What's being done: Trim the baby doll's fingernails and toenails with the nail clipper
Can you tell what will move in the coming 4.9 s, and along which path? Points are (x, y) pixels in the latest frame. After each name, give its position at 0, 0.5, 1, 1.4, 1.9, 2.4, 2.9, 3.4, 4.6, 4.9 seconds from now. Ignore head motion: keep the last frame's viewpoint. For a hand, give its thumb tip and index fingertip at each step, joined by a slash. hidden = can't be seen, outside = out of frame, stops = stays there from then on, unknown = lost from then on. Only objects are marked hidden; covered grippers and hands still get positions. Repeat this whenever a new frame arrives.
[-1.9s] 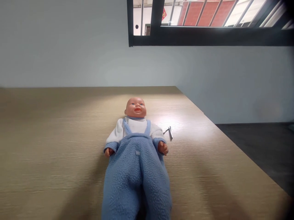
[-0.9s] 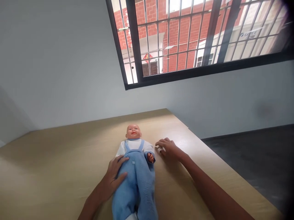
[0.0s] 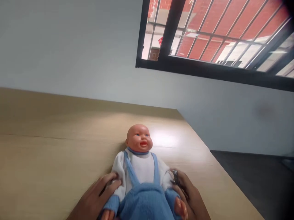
metal nail clipper: (175, 177) (170, 167) (175, 175) (167, 170) (168, 161) (169, 200) (168, 175) (169, 171) (167, 190) (128, 193)
baby doll in blue overalls: (143, 186) (143, 190) (150, 212) (137, 200) (142, 178) outside (140, 201) (140, 202) (145, 212) (145, 210)
left hand: (116, 208)/(123, 180) (116, 218)/(118, 183) (115, 217)/(120, 188) (115, 212)/(121, 188) (115, 217)/(117, 190) outside/(119, 213) (115, 219)/(120, 195) outside/(122, 213) outside outside
right hand: (175, 183)/(171, 170) (168, 182)/(166, 169) (165, 188)/(166, 174) (168, 183)/(165, 171) (166, 184)/(164, 174) (174, 206)/(174, 196) (169, 191)/(166, 176) (169, 188)/(170, 181) outside/(168, 210) outside/(118, 218)

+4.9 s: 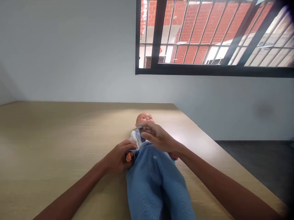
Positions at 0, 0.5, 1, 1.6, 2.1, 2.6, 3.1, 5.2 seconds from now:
metal nail clipper: (141, 131) (136, 141) (135, 148) (136, 158) (135, 159) (135, 143) (134, 154) hidden
baby doll in blue overalls: (153, 160) (156, 165) (158, 174) (159, 176) (159, 176) (155, 174) (156, 175) (155, 166)
left hand: (130, 160)/(138, 152) (135, 154)/(140, 147) (136, 155)/(138, 150) (137, 155)/(136, 152) (134, 155)/(134, 153) (139, 152)/(137, 150) (137, 154)/(136, 152) unknown
right hand: (142, 133)/(138, 131) (138, 143)/(136, 134) (141, 152)/(134, 139) (143, 160)/(133, 152) (140, 161)/(134, 155) (140, 150)/(136, 135) (139, 156)/(129, 144) unknown

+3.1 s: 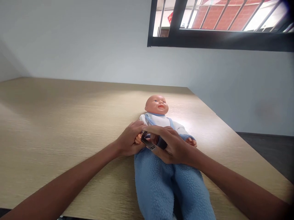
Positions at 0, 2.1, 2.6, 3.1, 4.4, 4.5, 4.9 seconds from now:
metal nail clipper: (148, 141) hidden hidden hidden (147, 141) (147, 141) (142, 152)
baby doll in blue overalls: (163, 159) (162, 150) (162, 150) (162, 150) (166, 159) (165, 160) (165, 163)

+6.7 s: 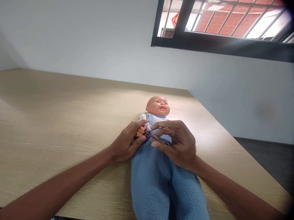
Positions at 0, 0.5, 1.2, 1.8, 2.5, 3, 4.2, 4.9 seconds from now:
metal nail clipper: (156, 136) (155, 134) (155, 134) (155, 138) (155, 147) (156, 147) (151, 141) (150, 144)
left hand: (145, 137)/(148, 121) (145, 137)/(148, 123) (145, 137)/(148, 127) (144, 137)/(149, 126) (144, 137)/(147, 129) (144, 137)/(148, 126) stops
right hand: (152, 145)/(160, 126) (151, 141)/(159, 126) (151, 138)/(149, 125) (154, 135)/(152, 133) (153, 135)/(147, 137) (154, 134)/(151, 139) (154, 136)/(154, 136) (150, 139)/(158, 142)

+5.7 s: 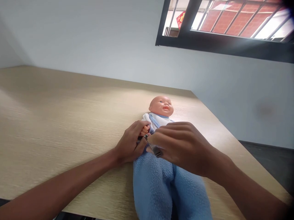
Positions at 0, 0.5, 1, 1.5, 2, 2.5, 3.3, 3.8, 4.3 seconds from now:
metal nail clipper: (155, 149) (159, 142) (154, 144) (155, 138) (155, 136) (156, 136) (154, 138) (168, 123) (160, 131)
right hand: (153, 142)/(161, 146) (169, 146)/(166, 137) (160, 150)/(157, 136) (157, 140)/(159, 137) (155, 138)/(156, 137) (154, 136)/(156, 136) (153, 140)/(155, 141) (165, 128)/(171, 119) (159, 139)/(166, 128)

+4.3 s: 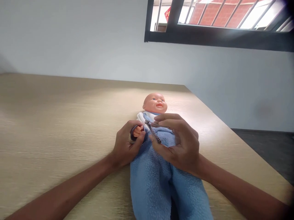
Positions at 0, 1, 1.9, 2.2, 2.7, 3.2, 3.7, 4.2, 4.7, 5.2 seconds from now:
metal nail clipper: (153, 130) (148, 137) (146, 136) (151, 131) (199, 121) (213, 120) (225, 137) (216, 156) (212, 156) (213, 154)
baby doll in blue overalls: (161, 156) (160, 158) (161, 158) (162, 159) (166, 150) (165, 151) stops
left hand: (142, 133)/(142, 125) (141, 132)/(142, 126) (143, 132)/(142, 128) (142, 131)/(143, 127) (146, 147)/(152, 135) (194, 147)/(199, 146) (199, 144)/(191, 146) (202, 136)/(192, 140) stops
right hand: (153, 138)/(158, 127) (150, 140)/(151, 134) (149, 138)/(143, 131) (153, 133)/(149, 124) (199, 125)/(199, 118) (210, 126)/(214, 115) (212, 144)/(235, 132) (200, 152)/(224, 159) (200, 155)/(218, 159) (201, 155)/(217, 155)

